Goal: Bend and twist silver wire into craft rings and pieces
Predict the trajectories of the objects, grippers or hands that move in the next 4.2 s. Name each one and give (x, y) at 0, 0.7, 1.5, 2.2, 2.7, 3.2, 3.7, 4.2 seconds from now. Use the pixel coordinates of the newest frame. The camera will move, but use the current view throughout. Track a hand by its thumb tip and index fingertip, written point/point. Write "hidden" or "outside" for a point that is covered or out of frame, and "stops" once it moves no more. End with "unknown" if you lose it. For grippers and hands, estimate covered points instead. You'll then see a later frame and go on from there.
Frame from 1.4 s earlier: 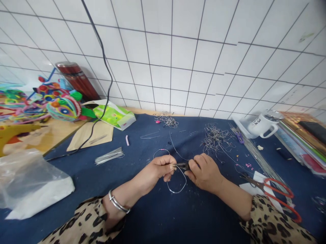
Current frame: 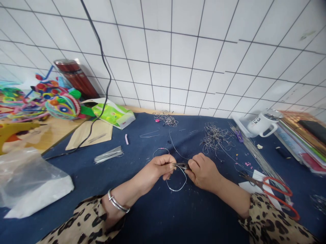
yellow-handled pliers: (185, 166) (189, 160) (187, 163) (186, 164) (186, 167) (186, 167) (186, 167) (187, 164)
wire ring with silver beads: (176, 178) (181, 171) (179, 172) (180, 174) (180, 179) (180, 180) (180, 179) (179, 176)
left hand: (177, 166)/(174, 170) (176, 160)/(178, 163) (176, 162)/(177, 164) (177, 164)/(177, 166) stops

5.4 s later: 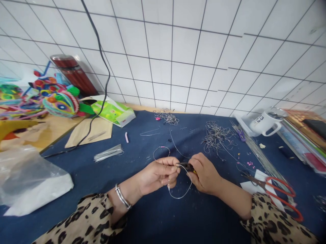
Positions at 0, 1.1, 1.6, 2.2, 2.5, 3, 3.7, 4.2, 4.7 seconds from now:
yellow-handled pliers: (188, 167) (188, 168) (188, 168) (189, 165) (190, 159) (203, 157) stops
wire ring with silver beads: (180, 182) (179, 183) (180, 182) (180, 178) (171, 157) (171, 161) (173, 157) stops
left hand: (177, 169)/(178, 170) (177, 171)/(179, 171) (177, 170)/(179, 171) (177, 167)/(179, 169) (166, 149)/(168, 151) (169, 152)/(171, 154) (164, 151)/(168, 152) (165, 149)/(166, 150) (163, 152)/(167, 148)
right hand: (189, 173)/(188, 166) (190, 173)/(189, 169) (190, 173)/(190, 170) (190, 171)/(189, 168) (191, 165)/(190, 161) (184, 158)/(181, 156) (178, 148)/(174, 149) (178, 149)/(174, 151) (180, 148)/(177, 149)

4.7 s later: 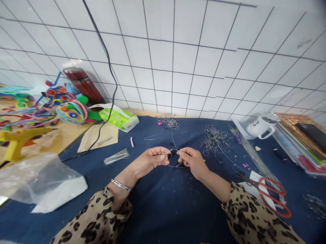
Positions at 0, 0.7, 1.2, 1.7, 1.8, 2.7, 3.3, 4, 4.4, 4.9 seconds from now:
wire ring with silver beads: (174, 159) (175, 164) (172, 167) (172, 163) (173, 164) (171, 162) (171, 164) (171, 165) (171, 165) (170, 158)
left hand: (166, 157)/(169, 153) (169, 154)/(172, 157) (170, 160)/(168, 163) (169, 157)/(171, 159) (169, 158)/(171, 160) (167, 156)/(170, 159) (168, 159)/(173, 160) (167, 161)/(171, 161) (167, 160)/(169, 161) (165, 153)/(165, 154)
right hand: (181, 152)/(178, 154) (179, 156)/(175, 158) (177, 158)/(174, 160) (178, 155)/(174, 158) (178, 156)/(174, 158) (176, 159)/(173, 155) (177, 158)/(175, 162) (176, 161)/(174, 164) (175, 161)/(173, 163) (175, 158)/(172, 158)

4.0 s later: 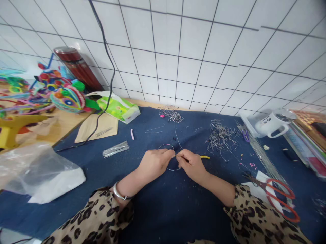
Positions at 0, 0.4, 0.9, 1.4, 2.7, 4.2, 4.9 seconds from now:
wire ring with silver beads: (174, 161) (174, 162) (173, 154) (176, 152) (178, 149) (175, 155) (174, 159)
left hand: (170, 157)/(174, 157) (170, 156)/(172, 157) (167, 149)/(168, 150) (171, 149)/(173, 148) (171, 148)/(173, 149) (169, 147)/(170, 151) (169, 152)/(175, 149)
right hand: (179, 157)/(177, 160) (178, 158)/(176, 160) (179, 155)/(176, 155) (182, 151)/(179, 152) (182, 154)/(178, 156) (182, 151)/(180, 153) (181, 155)/(177, 150)

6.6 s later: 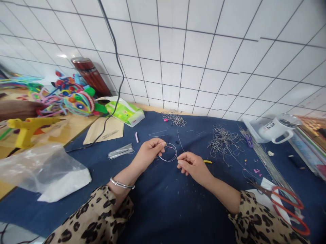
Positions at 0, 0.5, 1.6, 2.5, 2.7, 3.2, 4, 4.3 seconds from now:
wire ring with silver beads: (168, 152) (165, 154) (167, 157) (176, 163) (175, 162) (182, 156) (175, 158) (162, 149)
wire ring with pink beads: (169, 152) (169, 152) (168, 157) (176, 163) (175, 162) (182, 156) (174, 157) (162, 150)
left hand: (166, 144)/(166, 147) (164, 151)/(167, 143) (165, 149)/(164, 149) (173, 156)/(171, 155) (173, 155)/(171, 153) (174, 156)/(176, 150) (170, 148)/(171, 148) (159, 140)/(160, 139)
right hand: (180, 162)/(178, 160) (180, 162)/(178, 161) (174, 176)/(171, 175) (183, 159)/(179, 161) (183, 160)/(181, 164) (187, 154)/(186, 158) (184, 160)/(183, 166) (189, 154)/(186, 154)

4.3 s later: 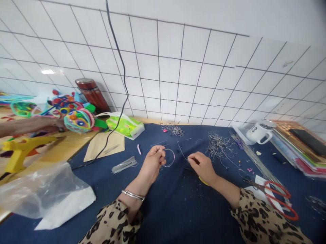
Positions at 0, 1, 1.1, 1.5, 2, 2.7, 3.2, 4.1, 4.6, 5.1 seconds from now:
wire ring with silver beads: (167, 157) (172, 167) (172, 167) (172, 169) (172, 170) stops
wire ring with pink beads: (168, 158) (173, 167) (173, 167) (173, 169) (173, 171) stops
long curved silver wire: (182, 152) (185, 141) (186, 139) (187, 141) (185, 144) (180, 144) (183, 143) (241, 141) hidden hidden
left hand: (164, 149)/(164, 148) (173, 158)/(174, 158) (173, 158)/(175, 159) (174, 160)/(176, 161) (174, 162)/(176, 163) stops
right hand: (192, 159)/(189, 160) (199, 148)/(197, 149) (198, 149)/(197, 149) (199, 149)/(197, 149) (200, 149)/(197, 150) (195, 148)/(194, 150) (195, 146)/(196, 147) (252, 148)/(253, 149) (269, 161)/(269, 164) (259, 161)/(264, 163)

